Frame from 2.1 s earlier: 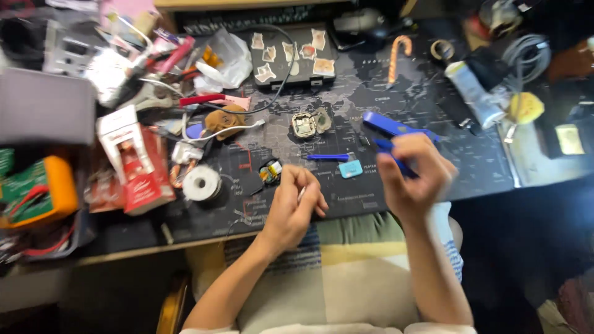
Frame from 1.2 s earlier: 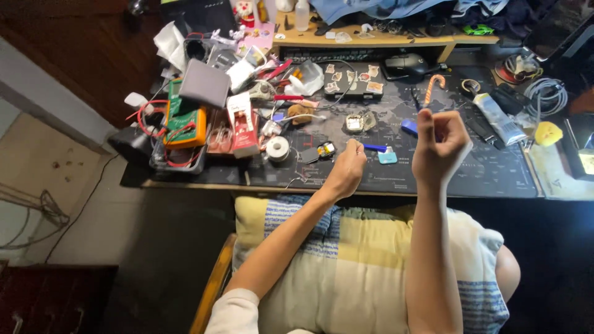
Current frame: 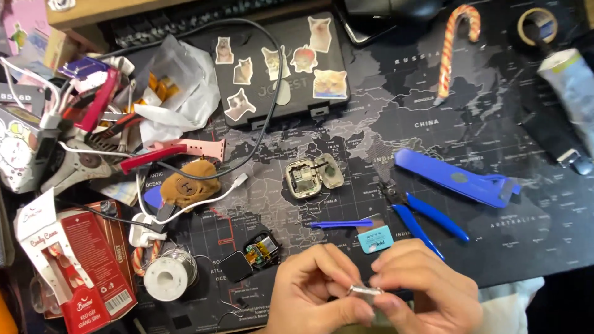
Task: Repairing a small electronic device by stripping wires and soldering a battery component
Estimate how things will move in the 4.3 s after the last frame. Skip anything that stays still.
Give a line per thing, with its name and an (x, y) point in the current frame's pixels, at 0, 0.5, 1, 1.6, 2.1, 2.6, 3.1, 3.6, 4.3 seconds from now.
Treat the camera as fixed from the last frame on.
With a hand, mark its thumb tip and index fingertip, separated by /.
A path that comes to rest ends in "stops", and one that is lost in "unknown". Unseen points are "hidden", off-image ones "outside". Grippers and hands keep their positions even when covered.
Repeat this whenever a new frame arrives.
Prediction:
small silver battery with wires: (365, 291) (376, 313) (377, 321) (371, 320) (369, 327) (367, 325) (368, 324) (372, 330) outside
left hand: (370, 309)/(345, 286) (366, 308)/(363, 310) (367, 315)/(363, 314) outside/(356, 333) outside/(343, 320) outside/(343, 322) outside/(347, 323) outside/(354, 328) outside/(360, 321)
right hand: (376, 296)/(376, 278) (388, 308)/(388, 304) (387, 323)/(386, 310) outside/(387, 312) outside/(390, 322) outside/(388, 322) (377, 333)/(390, 320) (384, 328)/(388, 329) outside/(387, 330)

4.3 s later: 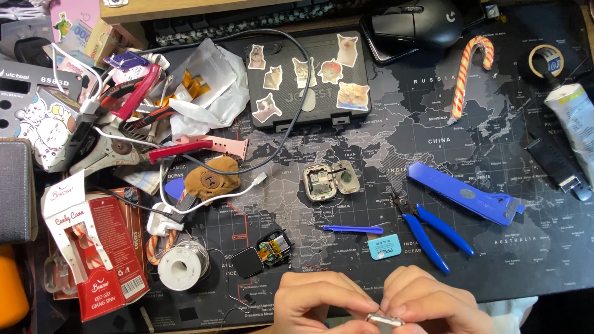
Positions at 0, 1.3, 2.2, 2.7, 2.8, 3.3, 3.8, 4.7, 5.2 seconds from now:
small silver battery with wires: (384, 320) (352, 290) (355, 291) (349, 283) stops
black-handled soldering iron: hidden hidden hidden hidden outside (461, 300) (436, 294) (451, 287) (444, 296)
left hand: (375, 329)/(370, 303) (352, 293)/(339, 277) (357, 299)/(342, 286) (355, 293)/(339, 285) (353, 292)/(339, 285) (351, 294)/(336, 291) (351, 294)/(336, 283) outside outside

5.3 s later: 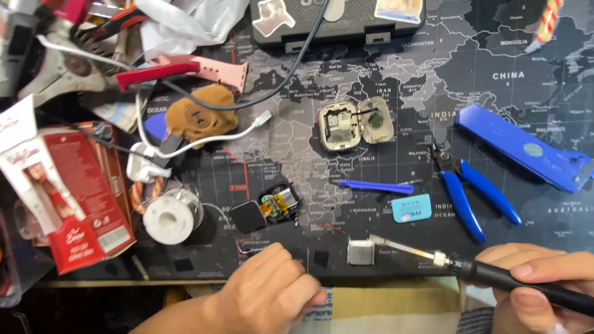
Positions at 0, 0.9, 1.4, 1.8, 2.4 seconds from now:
black-handled soldering iron: (478, 272) (456, 252) (454, 247) stops
left hand: (322, 297)/(309, 287) (313, 254)/(323, 260) (338, 246)/(340, 243) (338, 247)/(343, 243) (342, 248)/(345, 242)
right hand: (522, 290)/(524, 275) (499, 253)/(497, 242) (489, 240)/(489, 237) stops

